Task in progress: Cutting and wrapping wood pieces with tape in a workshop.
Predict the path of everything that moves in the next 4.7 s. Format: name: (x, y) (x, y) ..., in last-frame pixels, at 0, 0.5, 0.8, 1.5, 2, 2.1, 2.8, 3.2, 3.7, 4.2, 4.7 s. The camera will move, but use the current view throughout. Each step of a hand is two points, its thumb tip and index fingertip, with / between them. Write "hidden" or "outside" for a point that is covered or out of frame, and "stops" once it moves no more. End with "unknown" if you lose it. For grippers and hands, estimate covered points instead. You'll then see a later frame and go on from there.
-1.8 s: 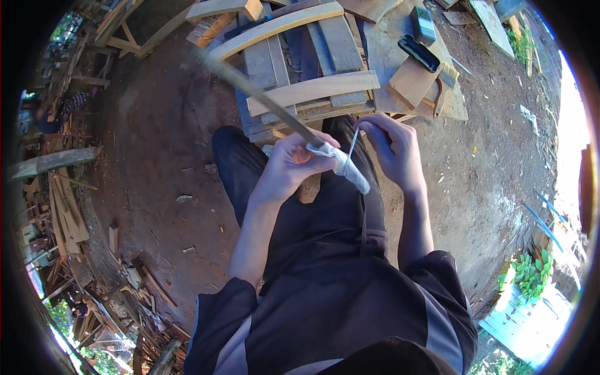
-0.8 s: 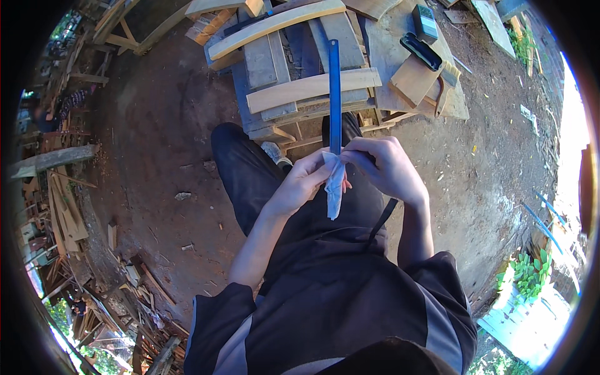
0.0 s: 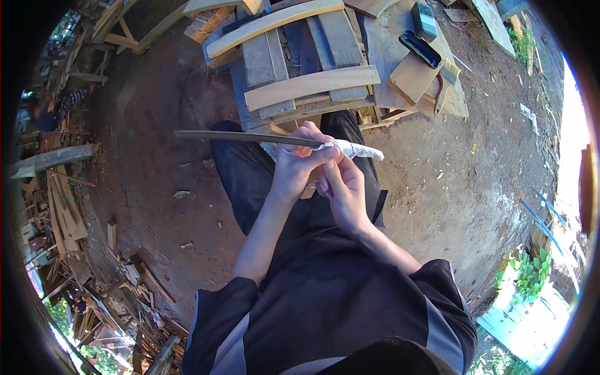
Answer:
hacksaw blade with white wrapped handle: (286, 141) (272, 145) (276, 139) (272, 137) (270, 146) (269, 143) (273, 138) (276, 137) (264, 144) (257, 139) (259, 147)
white string: (330, 150) (337, 151) (335, 157) (322, 154) (331, 158) (330, 156) (326, 153) (331, 144) (330, 153) (331, 139) (348, 149)
left hand: (333, 153)/(325, 142) (322, 149)/(318, 142) (320, 162)/(317, 148) (305, 138)/(294, 128) (315, 163)/(308, 149) (312, 162)/(304, 148) (318, 162)/(303, 143) (318, 161)/(302, 142) (317, 164)/(298, 146) (270, 143)/(259, 131) (286, 157)/(272, 142)
right hand: (330, 160)/(319, 163) (353, 155)/(356, 153) (351, 150)/(352, 151) (323, 172)/(320, 173) (340, 147)/(339, 147) (337, 144)/(335, 148) (332, 143)/(331, 147) (340, 136)/(334, 140) (343, 141)/(340, 146) (369, 140)/(363, 147) (366, 136)/(369, 138)

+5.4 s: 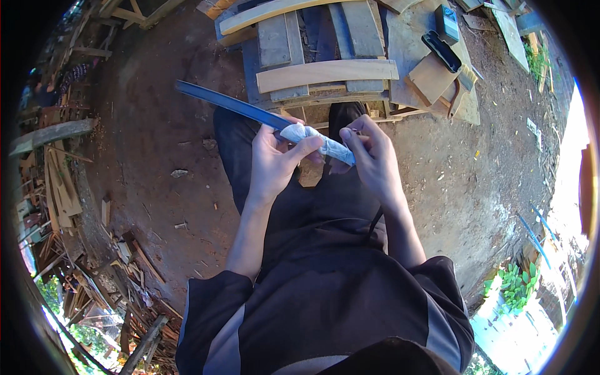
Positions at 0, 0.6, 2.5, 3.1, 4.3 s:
hacksaw blade with white wrapped handle: (277, 123) (272, 133) (272, 141) (291, 117) (265, 170)
white string: (343, 142) (339, 150) hidden (317, 153) (330, 144)
left hand: (316, 141)/(300, 123) (327, 159)/(324, 134) (324, 153)/(327, 139) (305, 139)/(303, 135) (326, 138)/(326, 132)
right hand: (346, 131)/(346, 138) (356, 130)/(356, 137) (332, 151)/(335, 150) (316, 161)/(323, 151) (338, 145)/(331, 152)

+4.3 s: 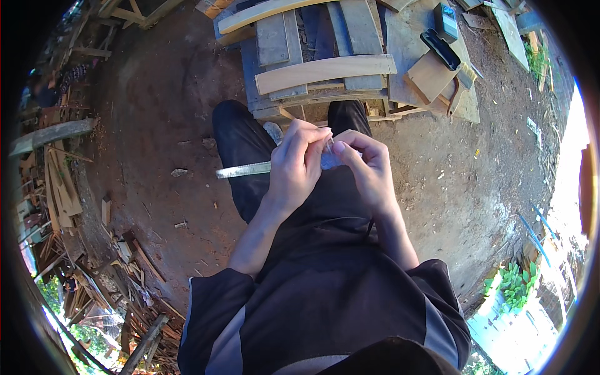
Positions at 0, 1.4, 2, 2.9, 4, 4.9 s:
hacksaw blade with white wrapped handle: (265, 168) (322, 152) (279, 168) (307, 117) (342, 123) (330, 137)
white string: (330, 142) (318, 133) (338, 128) (361, 139) (336, 125) (346, 119)
left hand: (326, 136)/(325, 130) (320, 124)/(297, 117) (337, 114)/(321, 111) (362, 164)/(362, 159) (342, 107)/(334, 100) (346, 133)/(341, 131)
right hand: (338, 143)/(331, 150) (339, 152)/(340, 151) (347, 142)/(349, 135) (381, 113)/(376, 110) (343, 134)/(341, 127) (354, 125)/(354, 123)

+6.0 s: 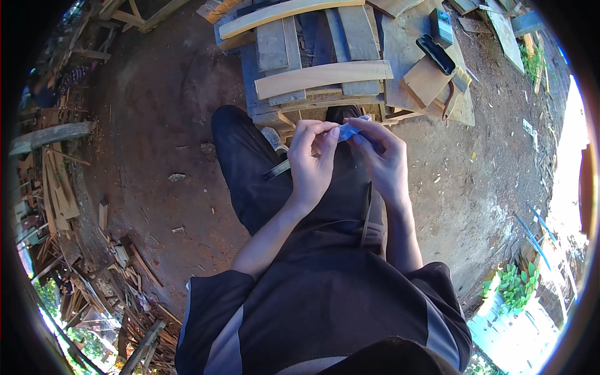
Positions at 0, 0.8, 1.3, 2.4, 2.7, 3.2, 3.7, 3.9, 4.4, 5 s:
hacksaw blade with white wrapped handle: (339, 137) (339, 132) (345, 148) (278, 154) (269, 165) (287, 161) (258, 153) (266, 160) (274, 180) (353, 160)
white string: (341, 129) (340, 136) (352, 130) (341, 139) (347, 156) (340, 160) (317, 139) (333, 141) (340, 151) (345, 148)
left hand: (336, 130)/(333, 126) (333, 130)/(338, 126) (337, 149)/(340, 142) (319, 149)/(325, 136) (332, 170)/(343, 154) (315, 156)/(329, 143) (282, 132)/(288, 118) (296, 140)/(305, 125) (324, 177)/(341, 161) (346, 163)/(350, 155)
right hand: (356, 136)/(351, 120) (353, 136)/(367, 103) (368, 126)/(367, 114) (362, 138)/(355, 129) (345, 133)/(345, 117) (350, 125)/(339, 117) (344, 157)/(345, 160) (355, 151)/(355, 154) (356, 127)/(357, 129) (381, 129)/(379, 130)

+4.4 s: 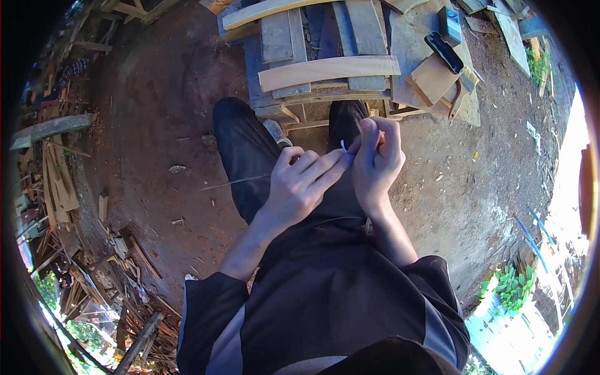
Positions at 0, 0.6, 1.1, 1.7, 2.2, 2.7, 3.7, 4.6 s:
hacksaw blade with white wrapped handle: (277, 174) (357, 156) (281, 179) (271, 168) (281, 177) (279, 186) (328, 178) (347, 147)
white string: (344, 146) (350, 144) (354, 142) (329, 141) (343, 135) (344, 137) (327, 129) (336, 103)
left hand: (327, 173)/(345, 157) (351, 160)/(355, 151) (343, 151)/(341, 146) (313, 123)/(309, 119) (337, 138)/(333, 132) (343, 141)/(340, 136) (336, 129)/(333, 127) (319, 114)/(316, 109)
right hand: (362, 123)/(362, 124) (387, 126)/(385, 126) (360, 113)/(358, 121) (338, 161)/(341, 162) (358, 127)/(353, 130) (353, 126)/(351, 129) (344, 136)/(332, 121) (358, 90)/(336, 88)

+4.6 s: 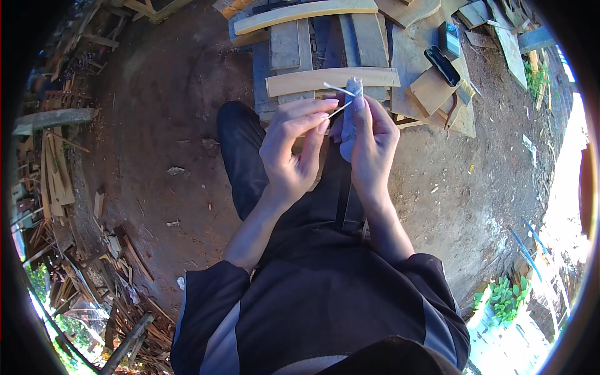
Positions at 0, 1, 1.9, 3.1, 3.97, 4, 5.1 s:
hacksaw blade with white wrapped handle: (347, 152) (323, 138) (323, 137) (329, 139) (319, 143) stops
white string: (339, 109) (308, 118) (312, 124) (305, 135) (316, 137) (316, 136) (300, 124)
left hand: (323, 119)/(320, 114) (303, 106)/(303, 108) (309, 129)/(312, 116) (295, 129)/(295, 130) (312, 128)/(307, 123) (313, 130)/(307, 125) (302, 135)/(301, 139)
right hand: (360, 98)/(339, 96) (321, 144)/(317, 139) (321, 140)/(321, 136) (330, 143)/(327, 143) (322, 148)/(323, 143) (321, 148)/(322, 144) (317, 145)/(314, 140)

